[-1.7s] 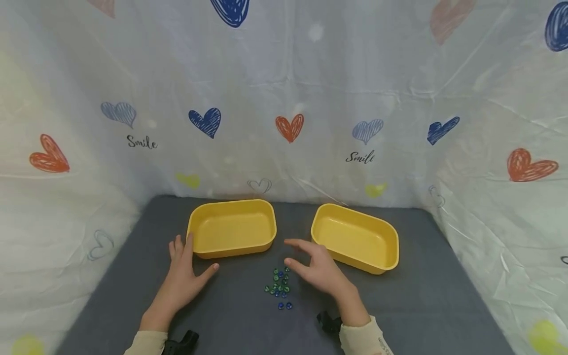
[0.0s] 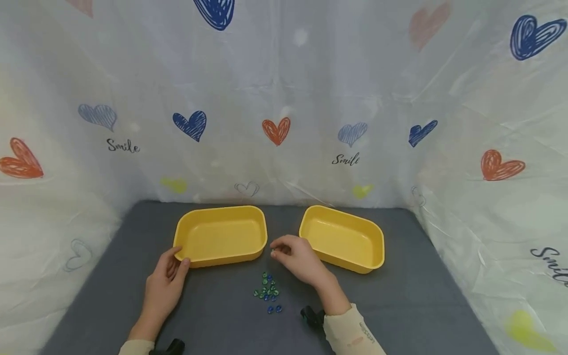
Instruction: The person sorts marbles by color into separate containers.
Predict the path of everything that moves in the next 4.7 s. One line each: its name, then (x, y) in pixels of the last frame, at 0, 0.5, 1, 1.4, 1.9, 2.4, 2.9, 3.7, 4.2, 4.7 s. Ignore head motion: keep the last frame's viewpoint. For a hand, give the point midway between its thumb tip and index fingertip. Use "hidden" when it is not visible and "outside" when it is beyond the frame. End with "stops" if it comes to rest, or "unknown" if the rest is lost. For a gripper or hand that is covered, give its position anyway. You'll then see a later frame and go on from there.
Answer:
green glass marble: (272, 250) (246, 229) (233, 227) (228, 233) (219, 241) (207, 254) stops
right hand: (268, 252) (244, 230) (229, 229) (231, 229) (235, 227) (254, 237) (262, 258) (260, 273) (259, 274) (260, 269)

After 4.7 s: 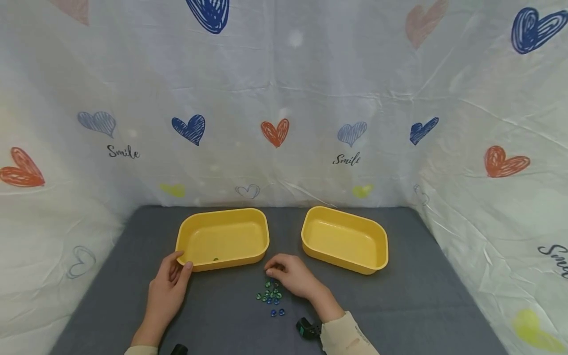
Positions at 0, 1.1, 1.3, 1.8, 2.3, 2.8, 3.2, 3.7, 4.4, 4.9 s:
green glass marble: (266, 272) (266, 253) (263, 243) (248, 233) (238, 232) (228, 227) stops
right hand: (262, 272) (266, 254) (263, 243) (252, 232) (242, 232) (238, 230) (239, 232) (244, 236) (258, 262) (260, 279)

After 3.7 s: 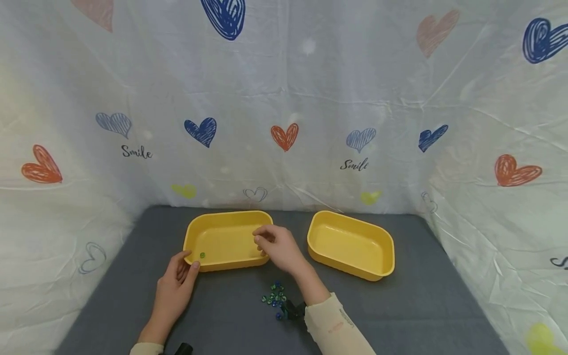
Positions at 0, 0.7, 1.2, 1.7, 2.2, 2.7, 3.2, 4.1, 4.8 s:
green glass marble: (272, 288) (272, 288) (272, 288) (273, 288) (271, 286) (270, 282) (272, 272) (256, 236) (212, 259)
right hand: (251, 237) (264, 264) (265, 281) (267, 288) (266, 288) (268, 283) (268, 272) (254, 238) (246, 236)

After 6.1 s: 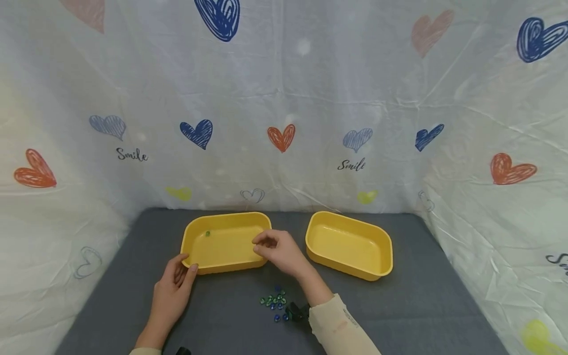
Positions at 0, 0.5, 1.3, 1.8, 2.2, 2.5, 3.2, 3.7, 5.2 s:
green glass marble: (263, 301) (263, 301) (262, 300) (261, 300) (260, 299) (259, 299) (260, 297) (264, 285) (251, 236)
right hand: (251, 246) (254, 271) (257, 298) (258, 302) (257, 302) (257, 302) (258, 298) (262, 285) (249, 236)

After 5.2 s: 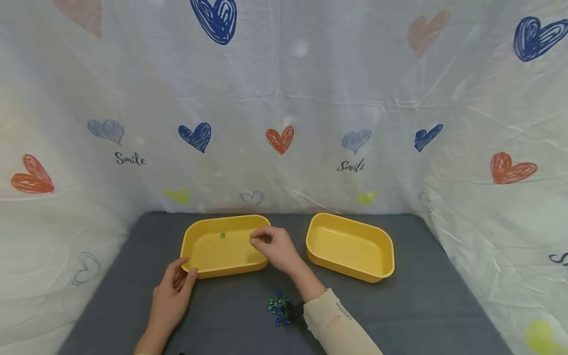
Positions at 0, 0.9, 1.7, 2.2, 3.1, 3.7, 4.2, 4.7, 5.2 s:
green glass marble: (250, 239) hidden (216, 266) (216, 266) (216, 266) hidden hidden hidden hidden
green glass marble: (272, 301) (272, 301) (272, 301) (272, 301) (270, 302) (270, 304) (269, 301) (269, 295) (270, 284)
right hand: (248, 239) (250, 238) (258, 270) (265, 290) (266, 302) (266, 305) (266, 302) (267, 294) (267, 284)

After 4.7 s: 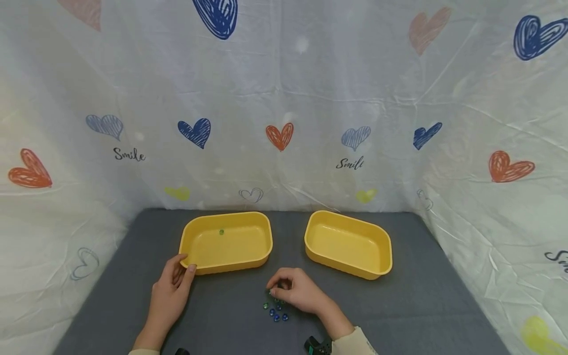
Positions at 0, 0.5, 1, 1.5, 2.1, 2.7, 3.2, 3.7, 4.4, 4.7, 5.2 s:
green glass marble: (268, 291) (268, 281) (260, 253) (254, 235) (248, 235) (198, 263) stops
right hand: (266, 291) (266, 280) (259, 254) (251, 237) (246, 237) (247, 236) (248, 236) (256, 254) (263, 285) (261, 295) (261, 303)

